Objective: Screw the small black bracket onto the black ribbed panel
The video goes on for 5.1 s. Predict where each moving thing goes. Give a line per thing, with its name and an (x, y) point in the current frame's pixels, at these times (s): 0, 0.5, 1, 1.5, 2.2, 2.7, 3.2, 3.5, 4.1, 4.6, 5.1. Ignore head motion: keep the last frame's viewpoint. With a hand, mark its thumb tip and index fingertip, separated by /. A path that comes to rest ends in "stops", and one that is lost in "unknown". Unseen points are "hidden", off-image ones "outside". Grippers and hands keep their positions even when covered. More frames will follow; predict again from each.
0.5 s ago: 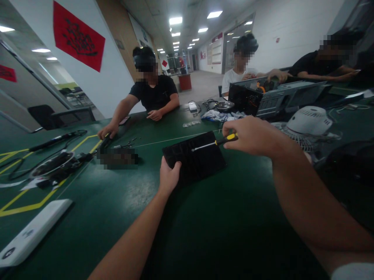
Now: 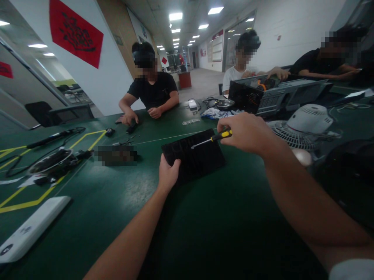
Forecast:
right hand: (224, 139)/(221, 133) (223, 140)/(220, 134) (223, 140)/(220, 134) (223, 140)/(220, 135) (221, 139)/(222, 135) (225, 135)/(218, 131) (224, 136)/(216, 133) (223, 138)/(218, 133) (221, 146)/(220, 142) (223, 139)/(222, 133) (222, 140)/(219, 135)

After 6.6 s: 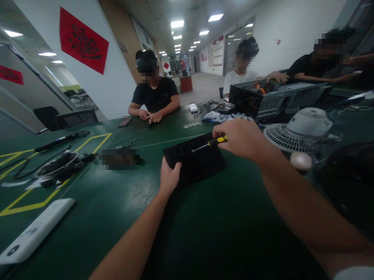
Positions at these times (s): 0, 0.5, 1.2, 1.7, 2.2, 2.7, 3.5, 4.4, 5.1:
yellow and black screwdriver: (212, 142) (212, 143) (217, 138) (217, 139) (210, 141) (209, 143) (210, 143) (230, 114) (231, 136)
right hand: (221, 142)/(216, 138) (220, 142)/(215, 138) (218, 139)/(223, 137) (220, 138)/(220, 136) (215, 142)/(211, 141) (215, 142)/(209, 143) (216, 143)/(211, 143) (227, 121)/(230, 120) (228, 140)/(229, 136)

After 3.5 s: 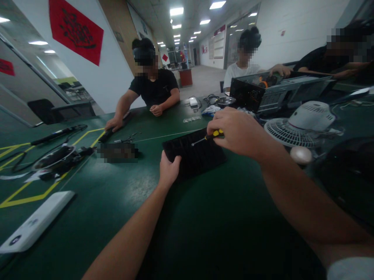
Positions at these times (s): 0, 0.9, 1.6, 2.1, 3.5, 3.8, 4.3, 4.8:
yellow and black screwdriver: (210, 136) (231, 108) (231, 130) (236, 134) (233, 129) (235, 95) (228, 133) (217, 136)
right hand: (216, 136)/(211, 136) (228, 115)/(231, 114) (228, 135)/(229, 131) (233, 138)/(235, 133) (230, 134)/(233, 130) (237, 105)/(235, 102) (240, 131)/(231, 130) (224, 134)/(220, 131)

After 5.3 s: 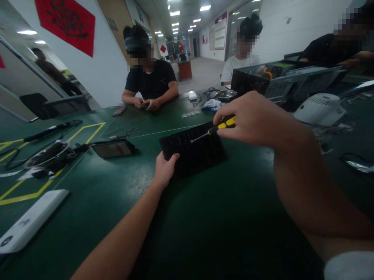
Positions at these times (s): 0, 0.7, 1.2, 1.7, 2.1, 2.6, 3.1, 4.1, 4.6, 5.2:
right hand: (219, 130)/(214, 126) (214, 131)/(210, 127) (214, 130)/(208, 129) (214, 129)/(210, 127) (214, 128)/(210, 126) (215, 131)/(215, 129) (220, 137)/(220, 129) (220, 128)/(213, 124) (218, 130)/(215, 127) (215, 132)/(222, 132)

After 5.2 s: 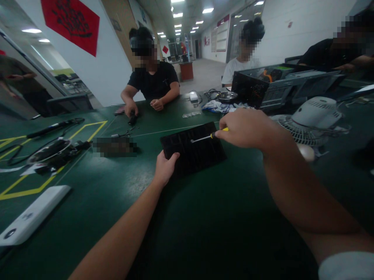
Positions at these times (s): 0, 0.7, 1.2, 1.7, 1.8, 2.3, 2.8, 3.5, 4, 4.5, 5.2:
right hand: (215, 132)/(222, 132) (225, 132)/(222, 127) (225, 131)/(217, 127) (224, 131)/(216, 126) (223, 131)/(217, 127) (220, 136)/(223, 134) (221, 129)/(225, 131) (220, 133)/(220, 128) (218, 133)/(218, 129) (216, 132)/(220, 130) (222, 137)/(219, 130)

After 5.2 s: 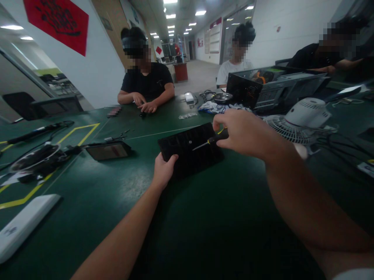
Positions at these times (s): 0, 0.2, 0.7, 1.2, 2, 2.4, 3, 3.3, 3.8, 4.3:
black ribbed panel with bracket: (191, 150) (191, 150) (191, 150) (191, 150) (191, 150) (191, 151) (195, 151) (195, 150) (193, 147) (202, 126)
yellow and black screwdriver: (212, 140) (213, 130) (211, 133) (210, 132) (213, 137) (217, 124) (229, 122) (233, 122) stops
left hand: (177, 154)/(173, 152) (177, 154)/(174, 152) (177, 154)/(173, 152) (177, 155)/(173, 152) (177, 155)/(174, 152) (177, 155)/(174, 152) (179, 156)/(177, 151) (180, 154)/(177, 150) (183, 155)/(177, 147) (186, 156)/(184, 154)
right hand: (220, 138)/(216, 132) (222, 132)/(218, 127) (222, 132)/(214, 127) (221, 132)/(214, 127) (215, 136)/(225, 136) (221, 127)/(226, 124) unknown

